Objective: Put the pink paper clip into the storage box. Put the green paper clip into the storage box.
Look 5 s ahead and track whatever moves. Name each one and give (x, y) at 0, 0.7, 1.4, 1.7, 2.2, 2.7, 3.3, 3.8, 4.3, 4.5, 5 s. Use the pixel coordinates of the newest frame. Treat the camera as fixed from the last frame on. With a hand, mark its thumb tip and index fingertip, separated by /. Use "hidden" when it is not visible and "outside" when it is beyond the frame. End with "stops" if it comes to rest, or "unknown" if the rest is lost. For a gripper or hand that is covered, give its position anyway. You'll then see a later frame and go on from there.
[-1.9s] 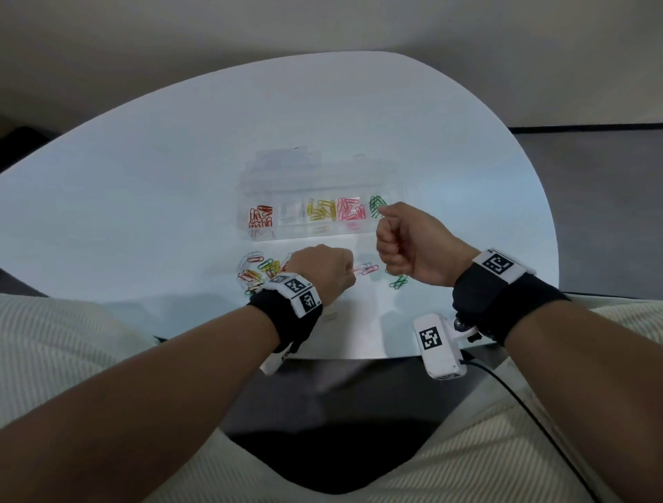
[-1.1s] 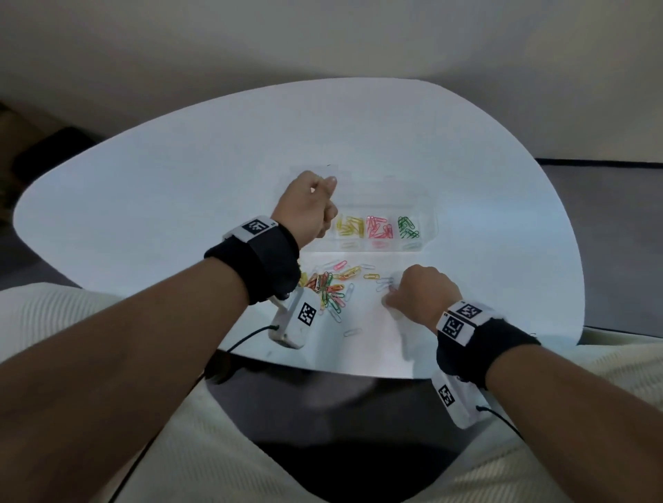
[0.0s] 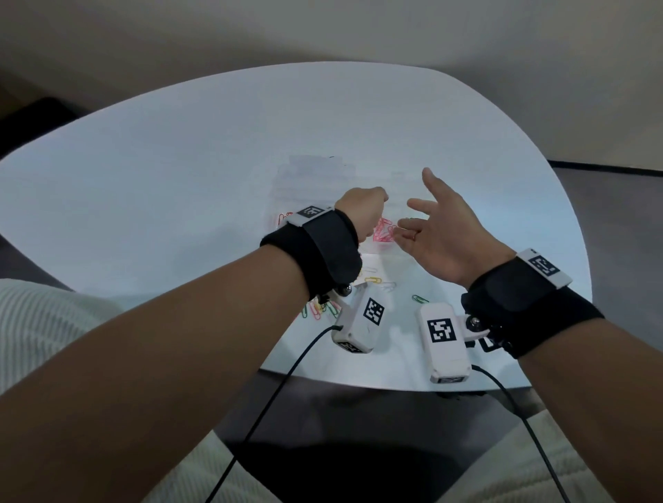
bunch of green paper clips: (420, 299) (420, 299) (420, 307) (408, 304) (387, 298) (392, 297) hidden hidden hidden hidden hidden
left hand: (384, 196)/(384, 213) (393, 200)/(399, 209) (346, 309)/(348, 305) (326, 297)/(331, 294) (322, 296)/(325, 300) (331, 302)/(332, 302) (337, 304)/(336, 297) (317, 248)/(303, 267) (321, 260)/(336, 270) (342, 248)/(346, 275) (353, 248)/(356, 268)
right hand: (418, 173)/(400, 203) (430, 206)/(419, 215) (427, 317)/(414, 300) (414, 299)/(402, 299) (392, 299)/(377, 289) (391, 280)/(374, 287) (364, 292)/(369, 301) (339, 289)/(338, 289) (347, 292)/(355, 296) (357, 276)/(359, 284) (401, 231)/(402, 239)

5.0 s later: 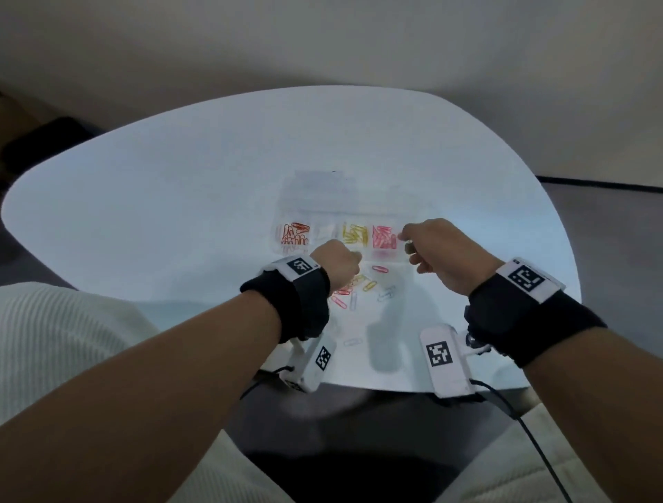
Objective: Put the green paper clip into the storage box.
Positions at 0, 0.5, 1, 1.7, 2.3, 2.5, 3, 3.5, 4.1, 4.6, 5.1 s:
left hand: (356, 254)/(359, 273) (402, 219)/(403, 224) (432, 229)/(441, 212) (293, 317)/(300, 316) (332, 318)/(344, 319) (334, 321)/(344, 318) (335, 326)/(345, 322) (350, 316)/(343, 319) (353, 294)/(351, 289) (365, 298)/(356, 291) (382, 303)/(366, 311)
right hand: (401, 237)/(401, 244) (452, 183)/(435, 206) (480, 212)/(469, 214) (347, 343)/(346, 340) (363, 353)/(381, 344) (387, 321)/(390, 333) (394, 305)/(383, 294) (392, 307)/(401, 319) (407, 293)/(417, 292) (393, 294)/(390, 290) (411, 285)/(415, 297)

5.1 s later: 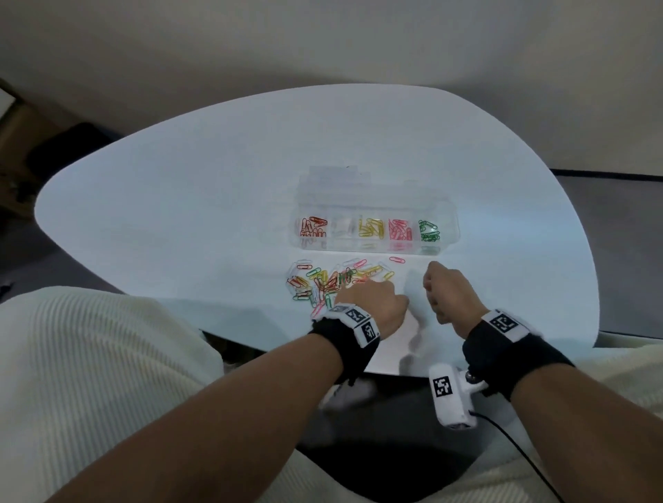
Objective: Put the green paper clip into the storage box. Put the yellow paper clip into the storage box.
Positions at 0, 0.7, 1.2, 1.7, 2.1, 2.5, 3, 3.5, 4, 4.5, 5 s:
left hand: (401, 291)/(385, 301) (312, 211)/(329, 213) (323, 198)/(327, 201) (341, 189)/(343, 196) (358, 268)/(363, 268) (352, 275)/(360, 268) (352, 282)/(354, 276) (354, 293)/(348, 286) (348, 276)/(361, 267) (346, 267)/(346, 278) (358, 276)/(363, 276)
right hand: (429, 274)/(433, 284) (358, 223)/(358, 223) (348, 226)/(338, 219) (397, 224)/(386, 199) (398, 280)/(388, 275) (398, 303)/(385, 273) (391, 299)/(388, 302) (393, 294)/(388, 303) (369, 265)/(366, 268) (383, 278)/(382, 279) (387, 282)/(382, 280)

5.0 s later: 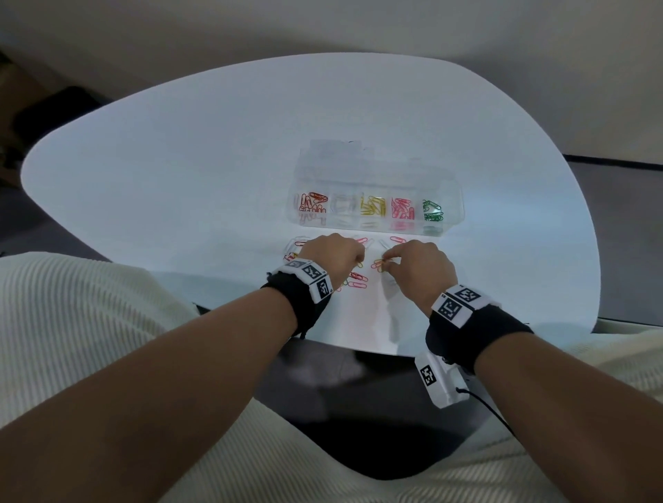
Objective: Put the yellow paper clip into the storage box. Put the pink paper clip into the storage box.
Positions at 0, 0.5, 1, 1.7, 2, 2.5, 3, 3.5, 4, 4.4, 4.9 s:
bunch of yellow paper clips: hidden hidden hidden hidden (395, 244) (393, 201) hidden hidden hidden hidden hidden
left hand: (358, 254)/(362, 255) (352, 255)/(347, 256) (359, 266)/(348, 261) (329, 209)/(333, 208) (344, 203)/(340, 211) (358, 188)/(365, 199) (376, 174)/(376, 177) (373, 261)/(376, 264) (370, 265)/(376, 264) (359, 239)/(362, 246) (360, 235)/(353, 250)
right hand: (387, 262)/(382, 260) (412, 262)/(416, 263) (393, 250)/(412, 268) (384, 271)/(391, 284) (389, 226)/(382, 232) (393, 154)/(384, 182) (430, 159)/(417, 170) (411, 254)/(392, 240) (413, 271)/(407, 265) (394, 267)/(386, 267) (367, 289)/(371, 290)

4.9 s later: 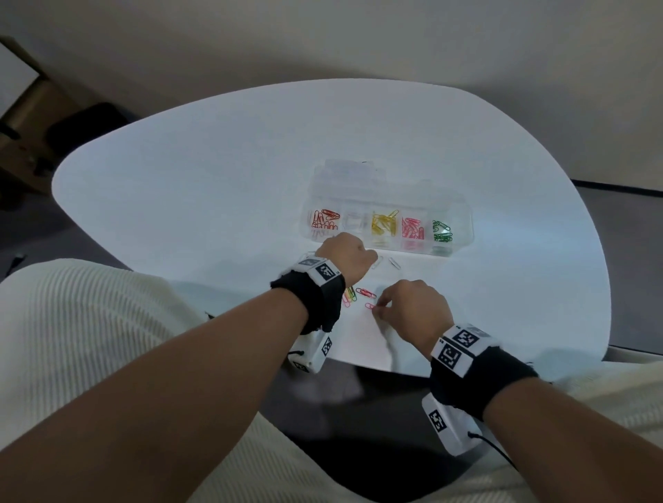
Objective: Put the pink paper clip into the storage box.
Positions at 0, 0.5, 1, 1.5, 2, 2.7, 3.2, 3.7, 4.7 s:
left hand: (370, 252)/(362, 266) (356, 256)/(360, 258) (367, 257)/(366, 257) (356, 226)/(353, 238) (331, 211)/(348, 216) (315, 237)/(321, 240) (322, 306)/(313, 298) (333, 293)/(321, 293) (344, 234)/(349, 233)
right hand: (375, 305)/(379, 307) (387, 312)/(400, 310) (411, 286)/(415, 302) (404, 282)/(418, 286) (365, 295)/(370, 290) (410, 283)/(420, 280) (365, 287)/(382, 282) (348, 301)/(348, 302) (411, 257)/(424, 261)

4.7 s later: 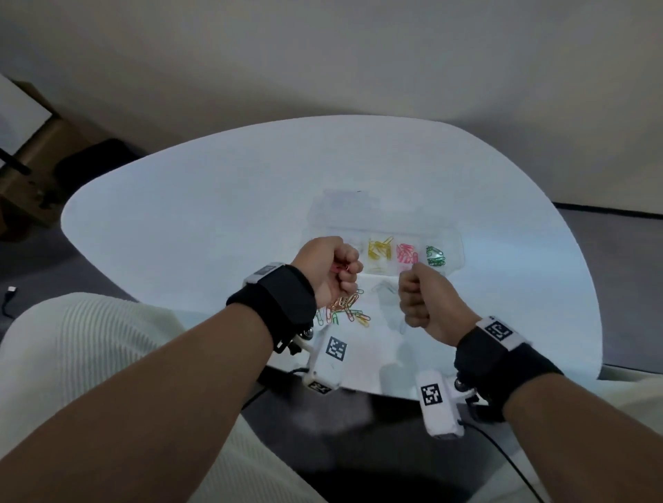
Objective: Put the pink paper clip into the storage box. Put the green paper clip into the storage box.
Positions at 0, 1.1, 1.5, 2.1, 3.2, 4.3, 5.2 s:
bunch of pink paper clips: (339, 270) (415, 247) hidden hidden hidden hidden hidden
left hand: (344, 261)/(350, 260) (415, 229)/(432, 232) (443, 217)/(442, 225) (365, 282)/(374, 279) (339, 284)/(334, 292) (316, 292)/(319, 292) (324, 304)/(317, 301)
right hand: (409, 281)/(421, 286) (458, 208)/(447, 217) (464, 228)/(451, 229) (414, 327)/(400, 329) (396, 292)/(398, 295) (365, 270)/(360, 289) (363, 281)/(359, 282)

